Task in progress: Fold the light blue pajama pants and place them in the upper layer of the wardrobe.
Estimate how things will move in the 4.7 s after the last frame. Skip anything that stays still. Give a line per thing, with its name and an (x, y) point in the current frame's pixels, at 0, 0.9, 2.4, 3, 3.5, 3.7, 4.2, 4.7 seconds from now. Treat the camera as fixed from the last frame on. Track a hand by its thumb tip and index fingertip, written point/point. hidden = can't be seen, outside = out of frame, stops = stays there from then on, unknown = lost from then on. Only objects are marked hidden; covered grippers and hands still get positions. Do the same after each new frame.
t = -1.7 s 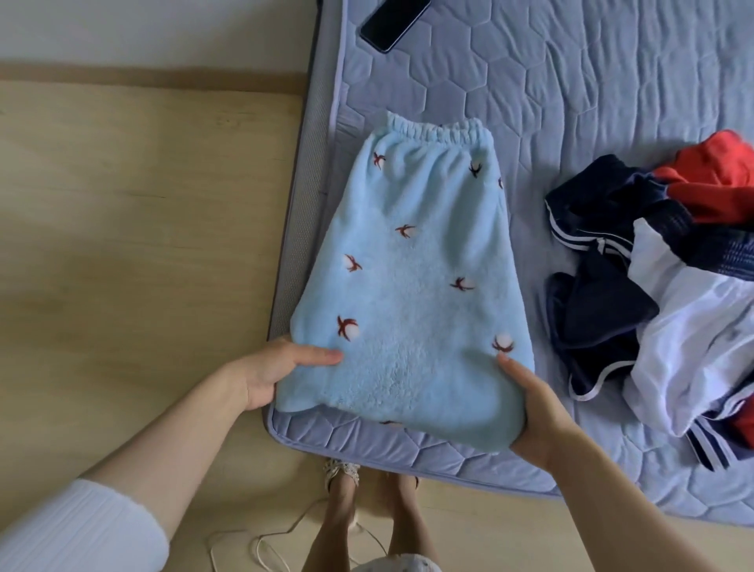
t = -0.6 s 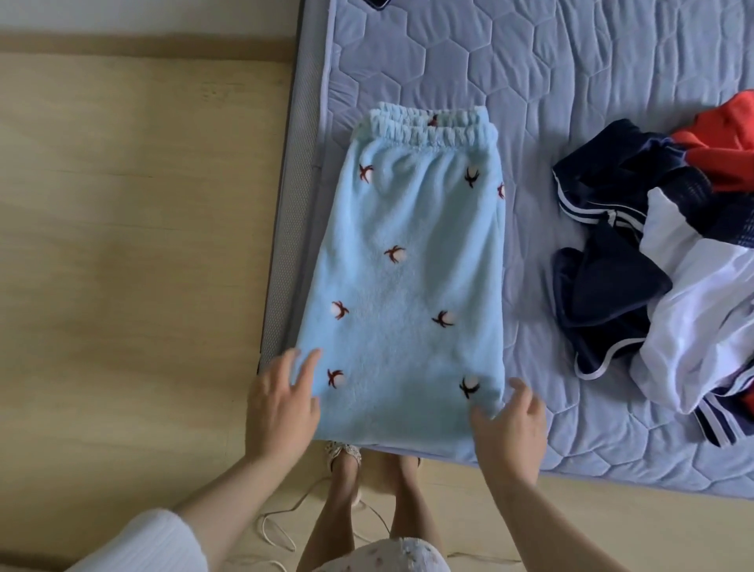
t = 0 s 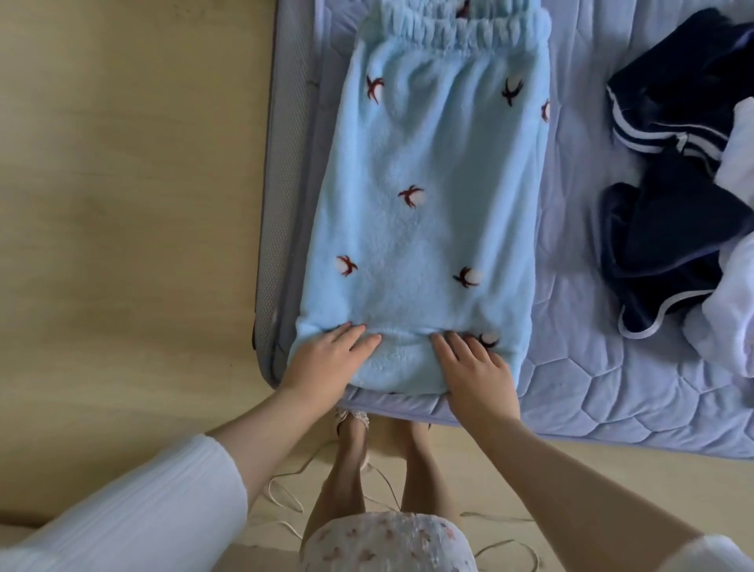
light blue pajama pants: (424, 212) (396, 401) (432, 240) (355, 295) hidden hidden hidden hidden
left hand: (320, 394)/(359, 352) (272, 499)/(298, 447) (376, 221)/(379, 243) (268, 262)/(290, 281) unknown
right hand: (458, 389)/(444, 340) (488, 504)/(472, 460) (489, 258)/(478, 278) (455, 286)/(417, 305) unknown

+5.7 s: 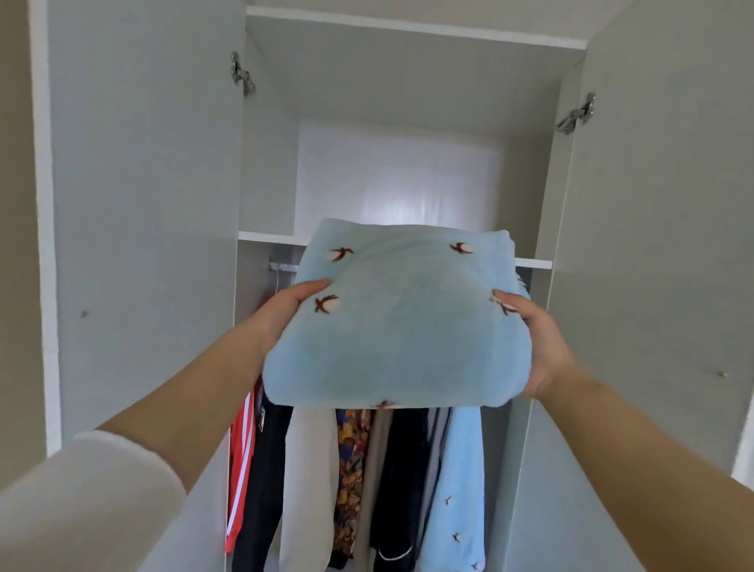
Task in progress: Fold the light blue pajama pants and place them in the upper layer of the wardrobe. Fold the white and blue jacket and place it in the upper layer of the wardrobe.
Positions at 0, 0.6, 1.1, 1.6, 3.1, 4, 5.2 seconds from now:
light blue pajama pants: (401, 316) (336, 199) (347, 201) (337, 220) (288, 214) (297, 234) hidden
left hand: (331, 285)/(349, 291) (302, 185)/(314, 188) (311, 189)/(324, 192) (302, 196)/(307, 205) (284, 221)/(280, 208) (365, 433)/(371, 429) unknown
right hand: (488, 297)/(467, 300) (396, 197)/(381, 196) (386, 195)/(377, 193) (381, 206)/(398, 209) (324, 214)/(330, 206) (394, 432)/(389, 429) unknown

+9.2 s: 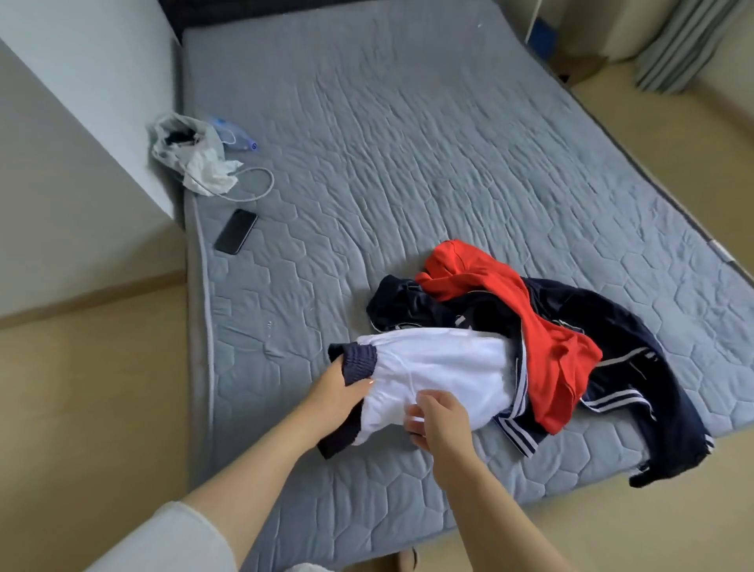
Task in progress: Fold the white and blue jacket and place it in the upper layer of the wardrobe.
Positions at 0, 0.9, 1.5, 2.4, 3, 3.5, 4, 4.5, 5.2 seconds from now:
white and navy zip jacket: (430, 372) outside (199, 438) (241, 424) (257, 409) (197, 378) (228, 376) (185, 434) (223, 430)
right hand: (420, 403)/(413, 398) outside (206, 375)/(160, 354) (265, 342)/(253, 336) (190, 327)/(179, 291) (178, 320)/(160, 320) (219, 220)/(195, 253) outside/(111, 284) (181, 275)/(149, 296)

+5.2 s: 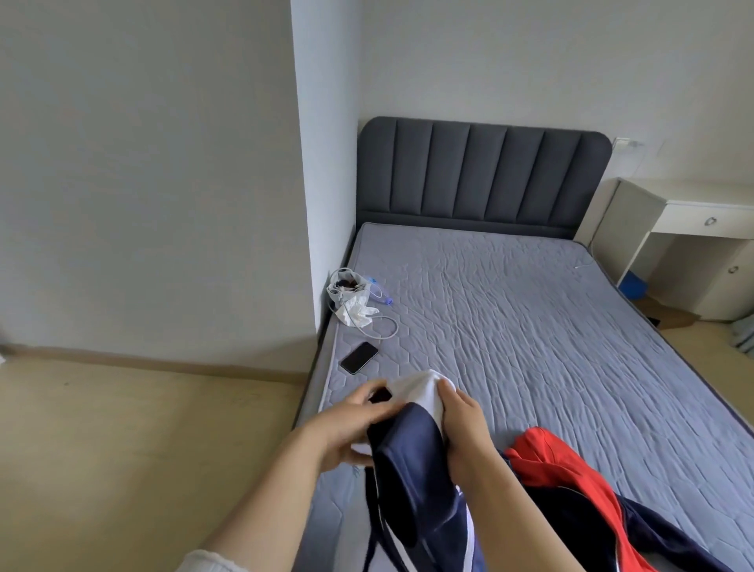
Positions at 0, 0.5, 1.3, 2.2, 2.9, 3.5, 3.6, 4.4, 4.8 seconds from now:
white and navy zip jacket: (415, 484) (409, 480) (400, 452) (412, 552) outside (374, 426) (375, 421) (381, 472) (380, 482)
left hand: (408, 398)/(399, 378) (399, 347)/(406, 351) (359, 353)/(346, 354) (365, 359)/(357, 366) (352, 447)/(350, 436) (363, 332)/(361, 336) (364, 327)/(362, 332) (408, 487)/(408, 472) (434, 522)/(436, 506)
right hand: (435, 379)/(418, 384) (435, 408)/(423, 375) (440, 360)/(451, 385) (508, 360)/(516, 412) (481, 440)/(484, 480) (432, 340)/(430, 353) (430, 337)/(428, 349) (459, 502)/(460, 480) (462, 560)/(478, 531)

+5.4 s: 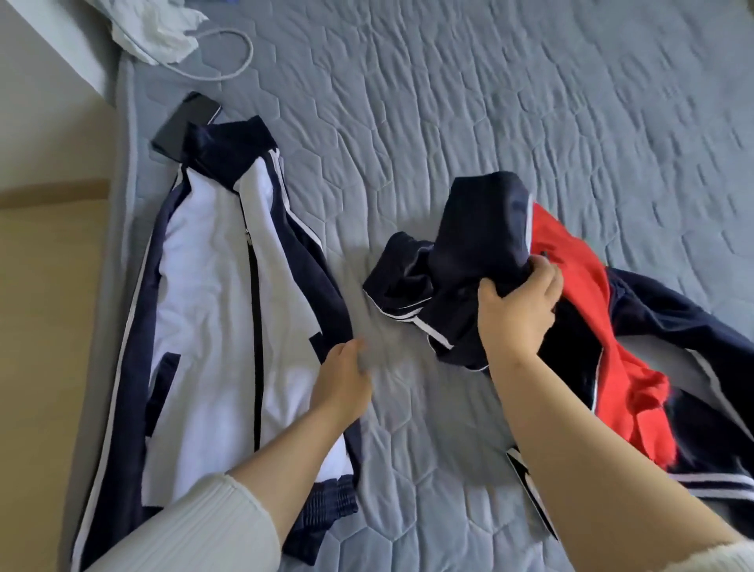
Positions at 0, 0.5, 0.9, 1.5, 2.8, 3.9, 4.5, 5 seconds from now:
white and navy zip jacket: (242, 336) (244, 337) (242, 326) (246, 312) (241, 348) (240, 349) (224, 350) (153, 347)
navy track pants with white stripe: (465, 271) (481, 363) stops
left hand: (356, 366)/(364, 336) (307, 375)/(307, 349) (301, 353)/(298, 325) (338, 307)/(325, 280) (195, 479)/(194, 446) (102, 470)/(107, 484) (63, 463)/(75, 467) outside
right hand: (488, 282)/(528, 258) (382, 348)/(372, 342) (339, 331)/(341, 333) (498, 234)/(499, 222) (304, 443)/(315, 416) (195, 478)/(208, 465) (188, 486)/(195, 477) (72, 407)/(76, 400)

